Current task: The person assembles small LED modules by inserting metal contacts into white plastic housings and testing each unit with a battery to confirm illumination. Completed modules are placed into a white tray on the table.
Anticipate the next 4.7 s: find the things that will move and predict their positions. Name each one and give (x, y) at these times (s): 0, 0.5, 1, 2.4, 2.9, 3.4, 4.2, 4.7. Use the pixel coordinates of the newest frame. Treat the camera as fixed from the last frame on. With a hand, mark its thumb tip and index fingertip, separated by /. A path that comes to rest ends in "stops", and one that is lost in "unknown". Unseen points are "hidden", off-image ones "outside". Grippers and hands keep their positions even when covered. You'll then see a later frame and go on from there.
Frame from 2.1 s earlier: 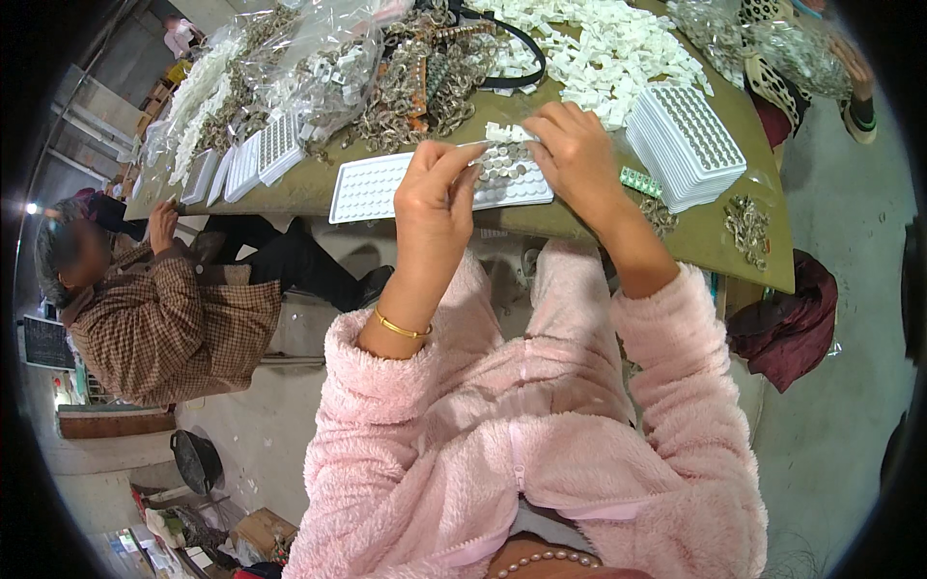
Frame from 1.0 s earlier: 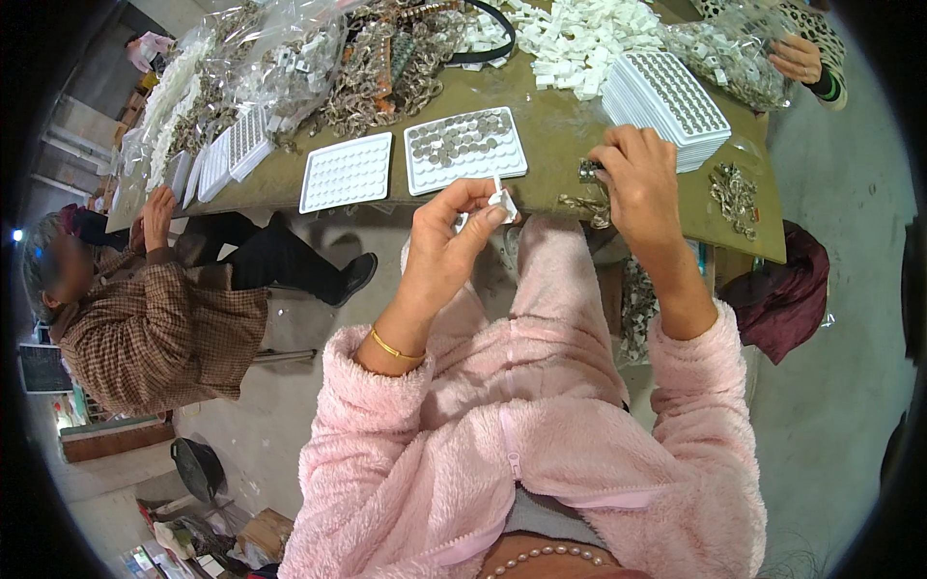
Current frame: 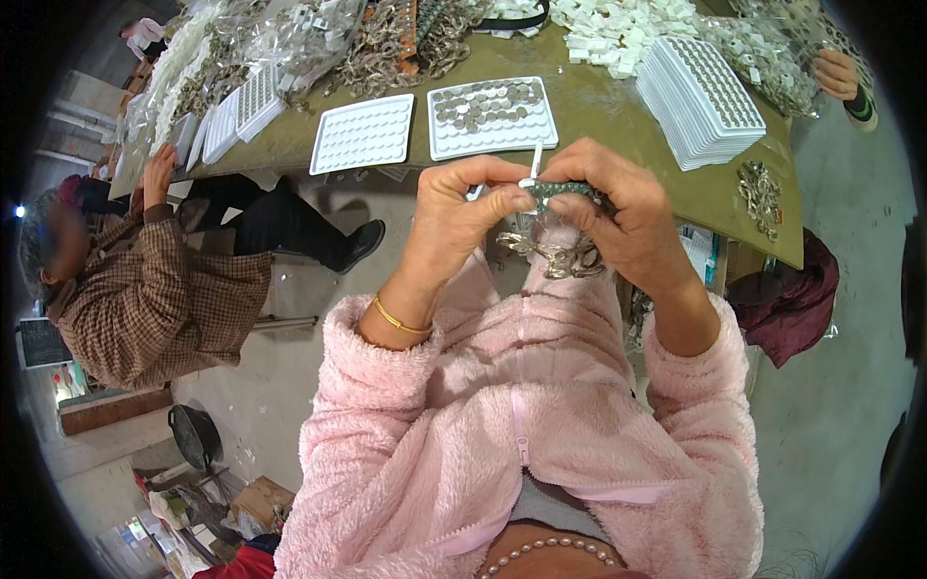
white plastic housing with hinged lid: (530, 179) (519, 188) (461, 176) (497, 199) (487, 207) (478, 203) (453, 182) (446, 173)
white plastic housing with hinged lid: (475, 193) (474, 210) hidden (467, 237) (451, 244) (439, 239) (428, 225) hidden
green circuit board strip with LED wires: (562, 191) (526, 229) (621, 139) (643, 134) stops
coiled LED wire with small circuit board: hidden hidden (511, 217) (567, 220) (534, 203) (500, 238) (482, 228) (473, 223)
left hand: (529, 199)/(530, 182) (524, 203)/(520, 201) (455, 185)/(471, 177) (504, 215)/(494, 187) (497, 228)/(501, 197) (476, 224)/(485, 205) (457, 199)/(465, 183) (451, 191)/(461, 180)
right hand: (554, 208)/(555, 180) (533, 217)/(540, 214) (624, 136)/(626, 129) (532, 217)/(538, 215) (518, 220)/(520, 197) (503, 233)/(493, 213) (529, 104)/(522, 96) (533, 113)/(521, 100)

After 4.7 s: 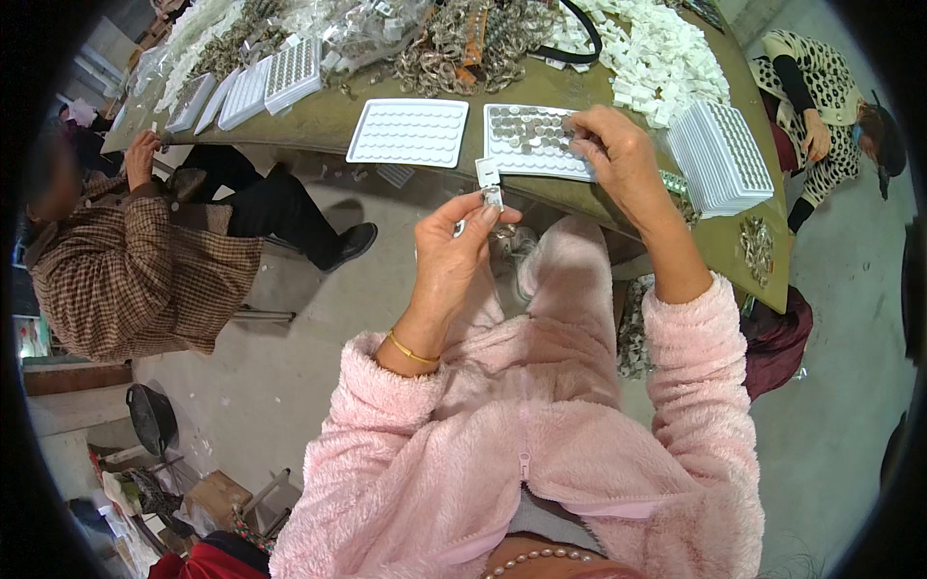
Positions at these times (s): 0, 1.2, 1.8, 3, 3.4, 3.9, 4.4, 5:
white plastic housing with hinged lid: (491, 187) (527, 201) (507, 186) (548, 218) (555, 239) (554, 233) (537, 223) (543, 227)
white plastic housing with hinged lid: hidden (492, 229) hidden (503, 247) hidden hidden hidden hidden
coiled LED wire with small circuit board: (510, 240) (528, 248) (515, 240) (542, 264) (531, 291) (540, 271) (540, 250) (533, 256)
left hand: (496, 206)/(503, 196) (534, 218)/(540, 207) (507, 203)/(516, 203) (544, 234)/(551, 230) (540, 238)/(552, 241) (534, 225)/(546, 247) (520, 225)/(533, 224) (528, 230)/(536, 229)
right hand: (577, 145)/(569, 131) (544, 206)/(545, 199) (557, 142)/(555, 135) (547, 210)/(544, 203) (552, 222)/(548, 209) (550, 239)/(549, 215) (612, 190)/(621, 178) (609, 230)/(618, 206)

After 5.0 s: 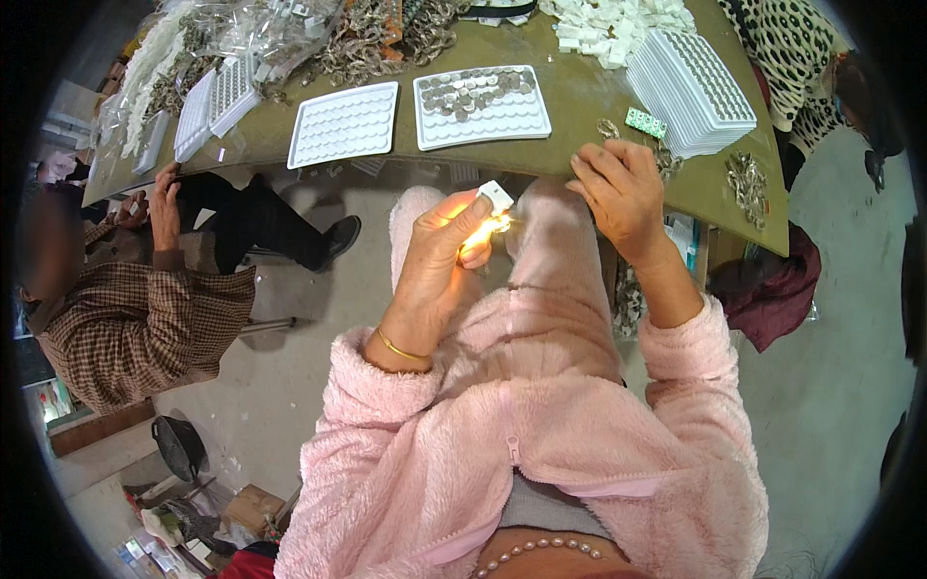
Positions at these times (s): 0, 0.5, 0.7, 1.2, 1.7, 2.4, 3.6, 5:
white plastic housing with hinged lid: (495, 197) (501, 208) (500, 209) (510, 215) (511, 211) (524, 173) (515, 174) (526, 207)
coiled LED wire with small circuit board: (490, 229) (501, 237) (491, 242) (511, 241) (511, 239) (513, 209) (504, 210) (506, 261)
left hand: (478, 202)/(489, 199) (483, 212)/(493, 211) (481, 214)/(490, 215) (495, 218)/(504, 213) (490, 210)/(504, 214) (513, 173)/(526, 170) (502, 175)/(519, 174) (516, 186)/(522, 206)
right hand: (574, 188)/(578, 160) (579, 150)/(585, 146) (590, 144)/(593, 129) (578, 189)/(582, 172) (578, 185)/(581, 168) (566, 149)/(563, 146) (544, 169)/(550, 162) (549, 197)/(556, 193)

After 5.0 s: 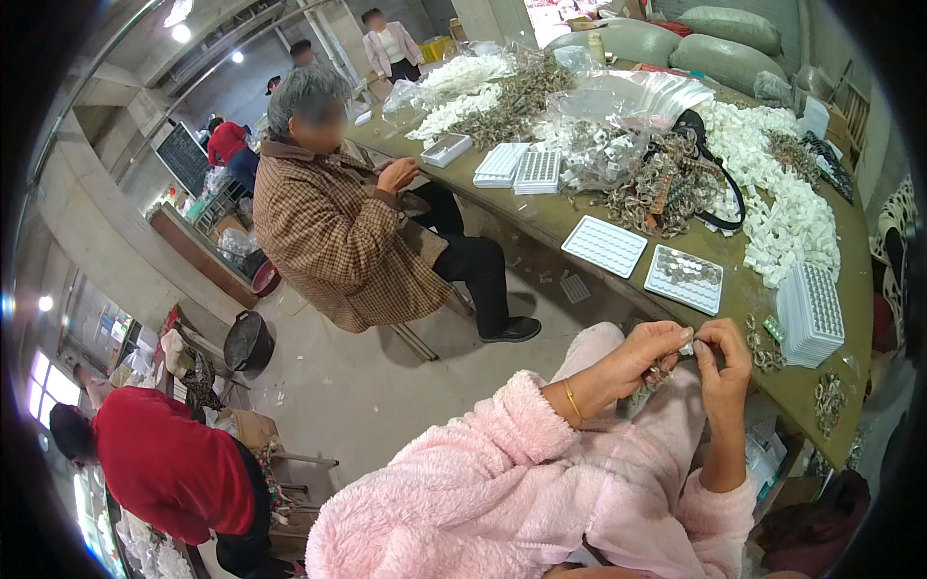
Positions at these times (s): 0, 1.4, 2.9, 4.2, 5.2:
white plastic housing with hinged lid: (685, 346) (632, 378) hidden (585, 322) (591, 333)
white plastic housing with hinged lid: hidden hidden (707, 321) (620, 308) (620, 314)
green circuit board strip with LED wires: (773, 329) hidden (727, 332) hidden (747, 308)
coiled LED wire with small circuit board: (656, 376) (630, 404) hidden (611, 352) (605, 356)
left hand: (685, 331)/(682, 347) (659, 353)/(644, 380) (701, 329)/(697, 322) (619, 323)/(621, 312) (627, 325)/(628, 300)
right hand: (700, 345)/(705, 342) (762, 329)/(762, 319) (726, 340)/(727, 320) (626, 332)/(633, 323) (639, 334)/(647, 317)

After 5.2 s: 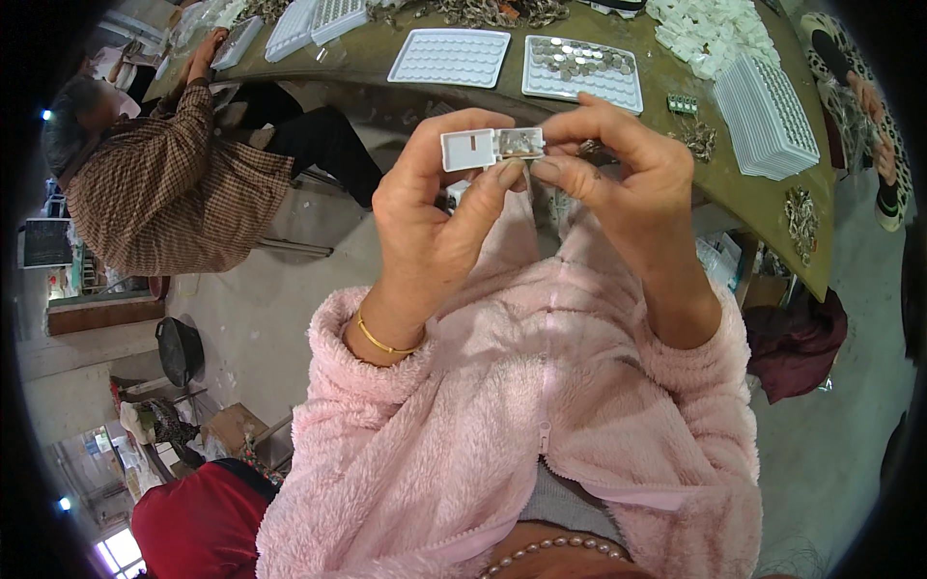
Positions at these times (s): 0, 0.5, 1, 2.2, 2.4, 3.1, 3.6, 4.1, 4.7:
white plastic housing with hinged lid: (455, 193) (449, 188) (486, 185) hidden hidden hidden hidden hidden (527, 142)
white plastic housing with hinged lid: (495, 146) (489, 142) (524, 137) (554, 152) (554, 162) (536, 133) (532, 100) (547, 89) (562, 100)
coiled LED wire with small circuit board: (494, 215) (489, 224) hidden hidden hidden (522, 212) (526, 172) (543, 159) (555, 167)
coiled LED wire with small circuit board: (591, 151) (604, 161) (623, 172) (583, 200) (562, 216) (565, 165) (541, 152) (556, 137) (575, 144)
left hand: (513, 161)/(501, 121) (511, 157)/(512, 124) (541, 162)/(537, 126) (558, 175)/(565, 158) (552, 184)/(555, 179) (545, 158)/(551, 141) (532, 122)/(540, 119) (553, 110)/(558, 105) (568, 125)/(569, 108)
right hand: (538, 169)/(544, 139) (560, 161)/(572, 157) (583, 154)/(590, 160) (570, 181)/(586, 161) (569, 196)/(577, 174) (595, 126)/(592, 119) (611, 79)/(614, 72) (601, 79)/(593, 64) (581, 112)/(575, 93)

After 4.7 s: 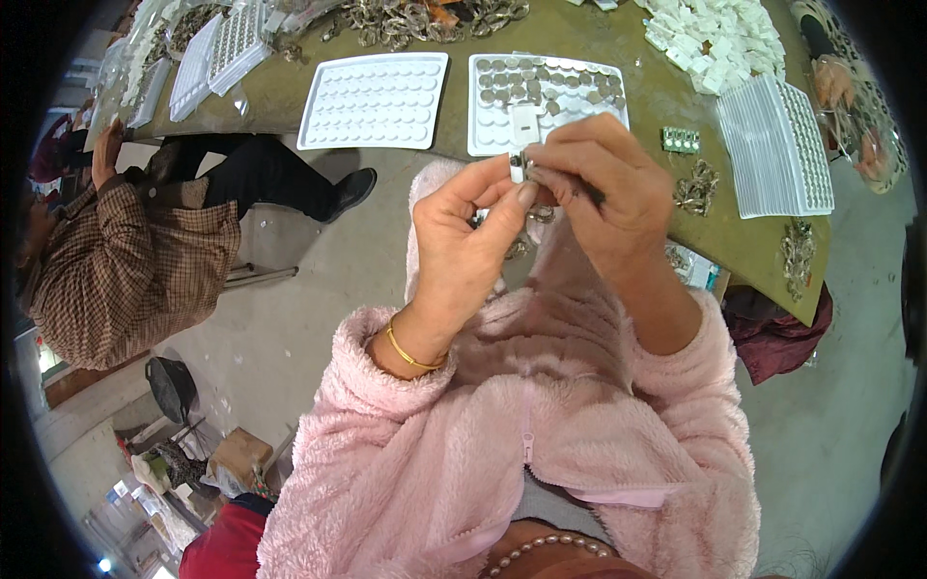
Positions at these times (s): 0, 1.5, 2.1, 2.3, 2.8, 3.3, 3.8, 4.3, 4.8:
white plastic housing with hinged lid: (478, 217) (480, 238) (523, 325) (524, 317) (516, 291) (510, 269) (509, 273) (507, 277) (504, 283)
white plastic housing with hinged lid: (521, 152) (518, 180) (591, 281) (592, 265) (566, 249) (547, 224) (562, 235) (586, 273) (565, 255)
coiled LED wire with small circuit board: (516, 249) hidden (518, 353) (523, 351) (537, 347) (528, 308) (534, 310) (539, 343) (538, 328)
coiled LED wire with small circuit board: (540, 214) (531, 243) (578, 325) (574, 310) (551, 302) (540, 269) (547, 276) (557, 312) (551, 300)
left hand: (531, 191)/(532, 159) (526, 214)/(531, 182) (572, 296)/(586, 294) (565, 281)/(582, 274) (536, 239)/(566, 264) (526, 226)/(548, 226) (548, 244)/(562, 235) (568, 277)/(583, 264) (561, 270)/(571, 217)
right hand: (548, 173)/(540, 155) (548, 200)/(538, 188) (595, 255)/(580, 244) (591, 264)/(588, 245) (562, 266)/(577, 236) (621, 213)/(640, 195) (626, 221)/(640, 194) (633, 234)/(629, 227) (603, 220)/(603, 213)

